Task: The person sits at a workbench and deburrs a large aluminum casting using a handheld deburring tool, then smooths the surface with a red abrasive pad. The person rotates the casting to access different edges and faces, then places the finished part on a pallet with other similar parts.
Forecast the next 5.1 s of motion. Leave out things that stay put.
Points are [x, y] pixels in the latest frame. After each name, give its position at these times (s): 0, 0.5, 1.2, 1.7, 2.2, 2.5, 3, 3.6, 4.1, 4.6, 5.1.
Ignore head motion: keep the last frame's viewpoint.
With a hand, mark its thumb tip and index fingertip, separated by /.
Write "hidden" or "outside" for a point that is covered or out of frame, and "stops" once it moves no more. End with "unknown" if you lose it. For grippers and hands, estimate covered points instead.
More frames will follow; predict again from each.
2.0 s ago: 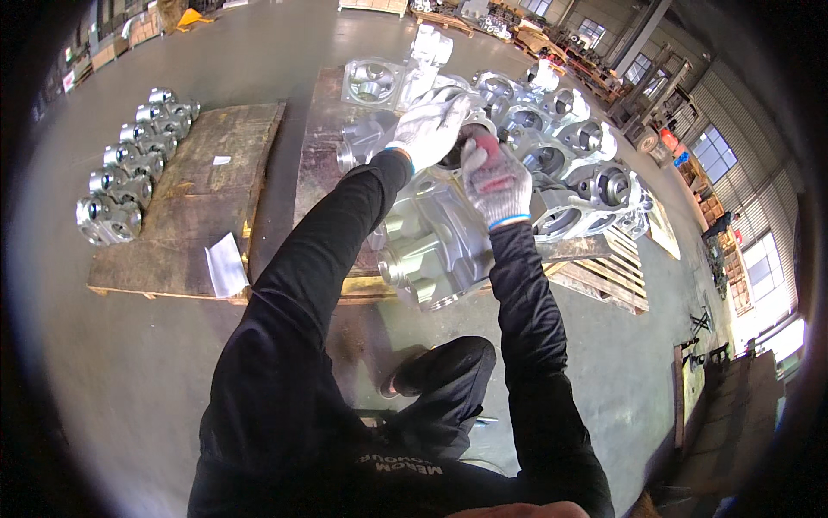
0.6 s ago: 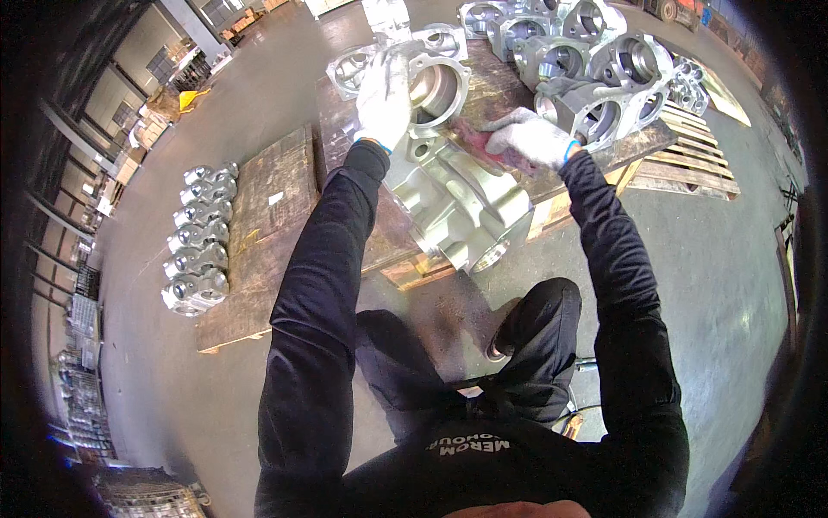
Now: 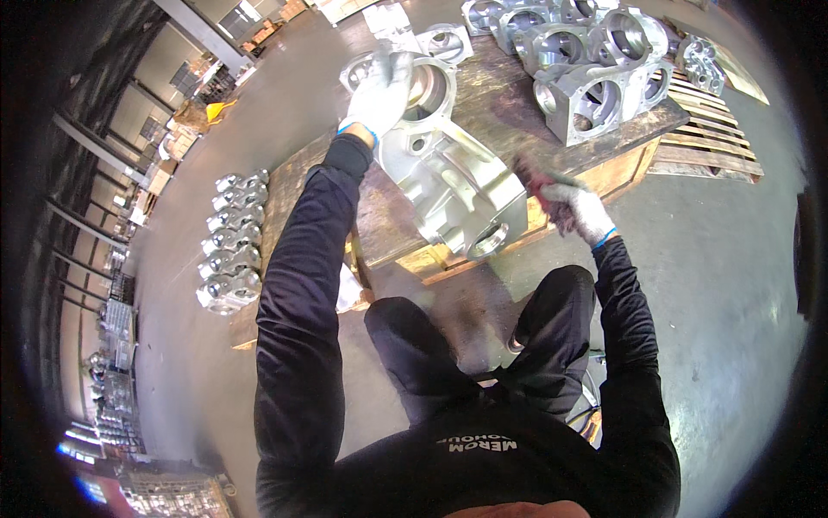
large aluminum casting: [432, 155] [414, 170] [423, 160] [423, 164] [422, 161] [416, 163] [410, 167] [418, 166] stops
red abrasive pad: [540, 188] [424, 273] [413, 221] [381, 247] [385, 220] [387, 242] [446, 246] [375, 220] [387, 213] [398, 207] hidden
left hand: [402, 71]/[398, 48] [405, 84]/[403, 69] [370, 210]/[359, 180] [376, 201]/[364, 177] [359, 185]/[356, 170] [349, 182]/[340, 164] [434, 242]/[450, 235] [354, 216]/[358, 208] [414, 224]/[413, 223] [394, 199]/[388, 191] [425, 245]/[418, 232]
right hand: [546, 192]/[539, 183] [425, 284]/[420, 259] [425, 239]/[416, 223] [390, 247]/[386, 238] [378, 209]/[370, 209] [391, 244]/[389, 237] [450, 237]/[451, 215] [419, 67]/[438, 60] [424, 68]/[433, 58] [429, 67]/[432, 60] [489, 179]/[495, 163]

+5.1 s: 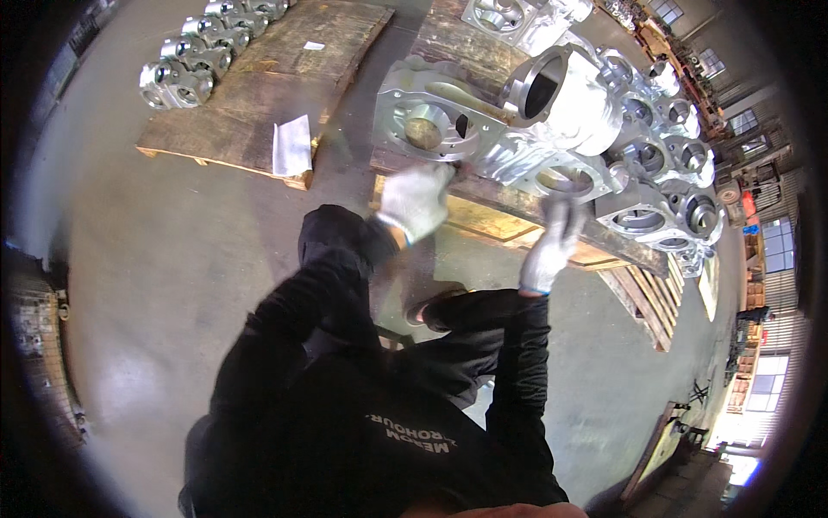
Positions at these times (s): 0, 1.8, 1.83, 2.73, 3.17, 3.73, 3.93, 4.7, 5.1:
large aluminum casting: [502, 129] [529, 170] [529, 169] [526, 167] [511, 138] [511, 133] [504, 132] [509, 137] [507, 140]
red abrasive pad: hidden [557, 205] [555, 207] [521, 199] [521, 228] [548, 209] stops
left hand: [445, 193]/[446, 175] [579, 164]/[583, 154] [581, 161]/[584, 153] [587, 158]/[583, 144] [515, 232]/[509, 216] [554, 187]/[556, 191] [558, 197]/[559, 195] [558, 197]/[563, 194] [548, 214]/[553, 207]
right hand: [561, 203]/[566, 192] [559, 196]/[546, 189] [565, 198]/[553, 188] [520, 197]/[517, 191] [536, 232]/[527, 215] [600, 162]/[604, 160] [584, 162]/[582, 157] [581, 172]/[586, 158] [577, 171]/[581, 156]

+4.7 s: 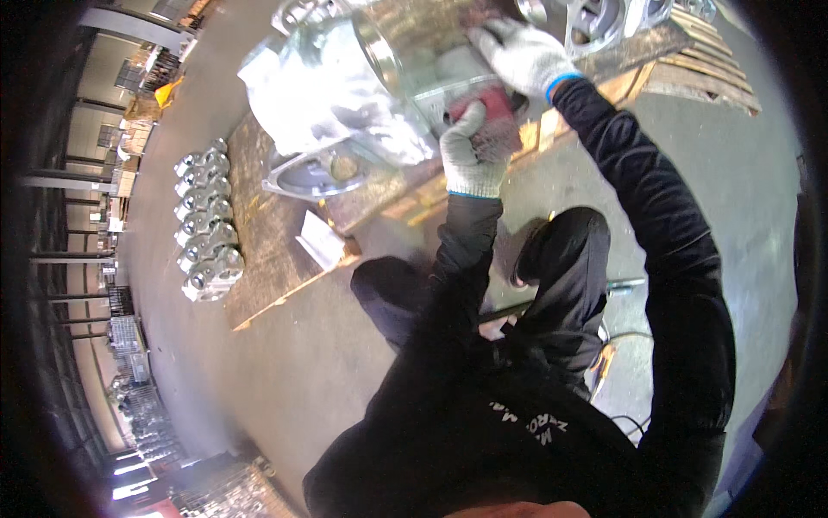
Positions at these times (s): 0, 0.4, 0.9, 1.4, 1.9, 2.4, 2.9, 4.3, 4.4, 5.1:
large aluminum casting: [386, 110] [386, 114] [383, 103] [380, 106] [388, 104] [388, 104] [376, 104] [375, 100] [376, 99] [379, 93]
red abrasive pad: [489, 117] [503, 108] [501, 115] [499, 111] [514, 159] [558, 103] [505, 153] [492, 179] [495, 174] [489, 156]
left hand: [480, 103]/[481, 94] [506, 115]/[502, 105] [488, 97]/[491, 89] [494, 122]/[497, 117] [511, 167]/[502, 152] [269, 112]/[230, 117] [219, 74]/[229, 65] [246, 46]/[253, 30] [244, 48]/[252, 31] [247, 44]/[258, 25]
right hand: [483, 49]/[475, 31] [481, 52]/[471, 34] [464, 41]/[473, 27] [461, 41]/[472, 34] [535, 171]/[507, 164] [552, 104]/[558, 83] [491, 187]/[510, 134] [501, 186]/[488, 187] [505, 177]/[490, 176] [507, 173]/[483, 142]

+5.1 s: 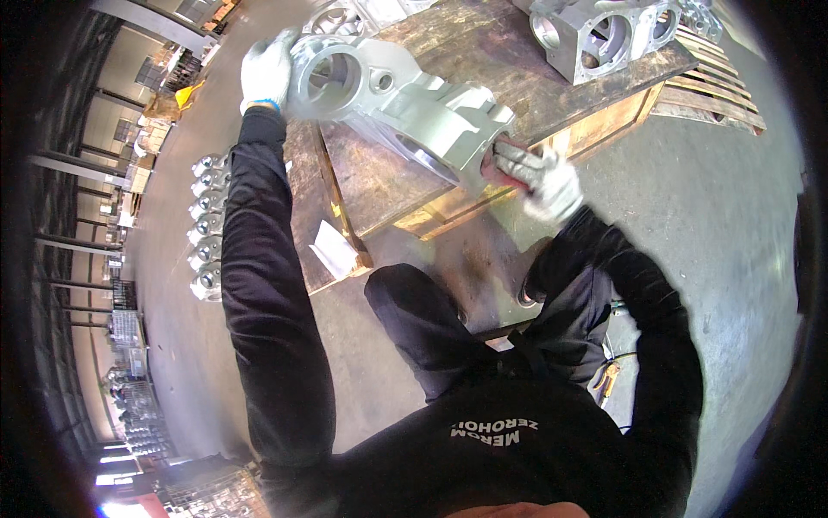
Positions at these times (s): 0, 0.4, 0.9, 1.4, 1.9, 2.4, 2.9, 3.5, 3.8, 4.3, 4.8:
large aluminum casting: [404, 106] [404, 104] [405, 103] [397, 85] [405, 110] [416, 103] [393, 123] [372, 146] stops
red abrasive pad: [505, 168] [532, 170] [524, 136] [347, 107] [360, 93] [458, 60] [497, 133] [487, 208] [465, 148] [481, 87] [416, 79]
left hand: [285, 47]/[296, 30] [294, 40]/[299, 31] [301, 32]/[288, 34] [310, 21]/[297, 30] [308, 20]/[298, 28] [306, 27]/[293, 31] [283, 48]/[288, 39] [269, 72]/[278, 54] [269, 63]/[277, 49] [275, 69]/[281, 54] [277, 75]/[281, 59]
right hand: [521, 185]/[500, 156] [521, 190]/[516, 174] [531, 170]/[518, 123] [362, 128]/[353, 92] [402, 101]/[362, 84] [488, 82]/[458, 52] [513, 143]/[508, 146] [501, 221]/[481, 188] [479, 167]/[467, 142] [486, 104]/[482, 81] [432, 94]/[419, 75]

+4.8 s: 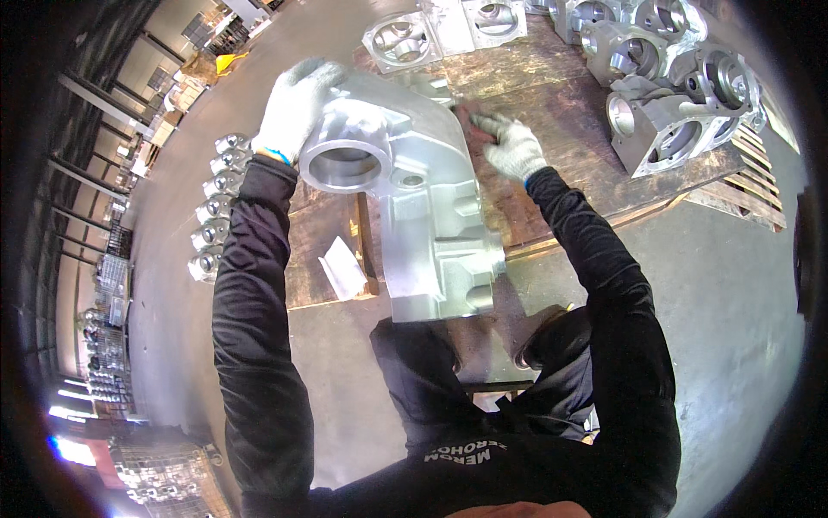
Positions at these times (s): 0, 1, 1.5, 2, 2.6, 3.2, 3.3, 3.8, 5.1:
large aluminum casting: [417, 194] [416, 192] [419, 191] [427, 192] [401, 195] [329, 211] [318, 214] [344, 209] [384, 213]
red abrasive pad: [475, 127] [476, 122] [482, 117] [638, 348] hidden hidden hidden hidden hidden
left hand: [332, 92]/[340, 73] [334, 75]/[339, 66] [341, 73]/[345, 63] [337, 64]/[336, 55] [349, 98]/[341, 83] [312, 193]/[323, 188] [267, 235]/[282, 227] [275, 218]/[302, 205] [365, 285]/[386, 270]
right hand: [488, 148]/[478, 123] [481, 102]/[479, 107] [490, 129]/[490, 114] [629, 353]/[639, 355] [631, 297]/[645, 285] [495, 225]/[482, 241] [497, 227]/[480, 237] [556, 243]/[535, 250] [456, 320]/[462, 303]

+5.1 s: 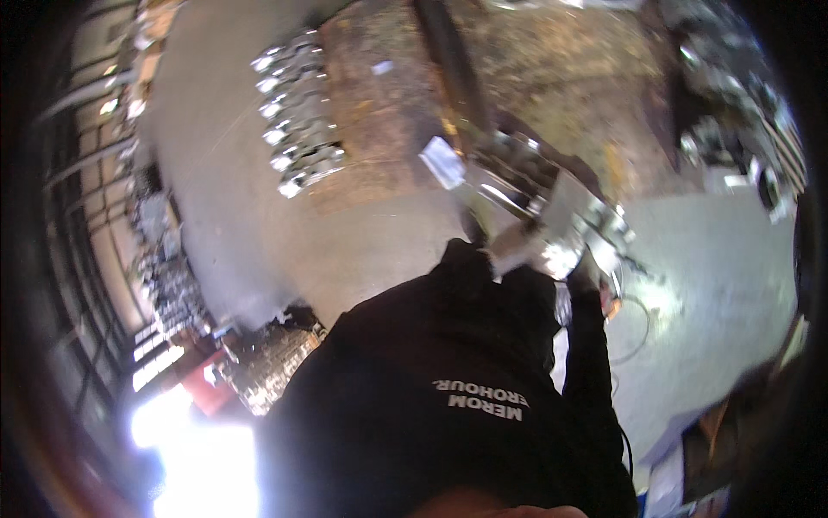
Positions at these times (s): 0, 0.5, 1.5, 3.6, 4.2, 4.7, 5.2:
large aluminum casting: [543, 205] [555, 186] [474, 191] [320, 199] stops
left hand: [542, 256]/[546, 240] [539, 246]/[541, 234] [490, 209]/[493, 207] [303, 231]/[303, 229] [365, 283]/[364, 281] [413, 216]/[411, 213] [446, 172]/[446, 175]
right hand: [565, 247]/[566, 233] [592, 244]/[591, 238] [500, 219]/[522, 206] [366, 221]/[372, 223] [524, 370]/[519, 374] [512, 376]/[512, 375] [561, 367]/[562, 364]

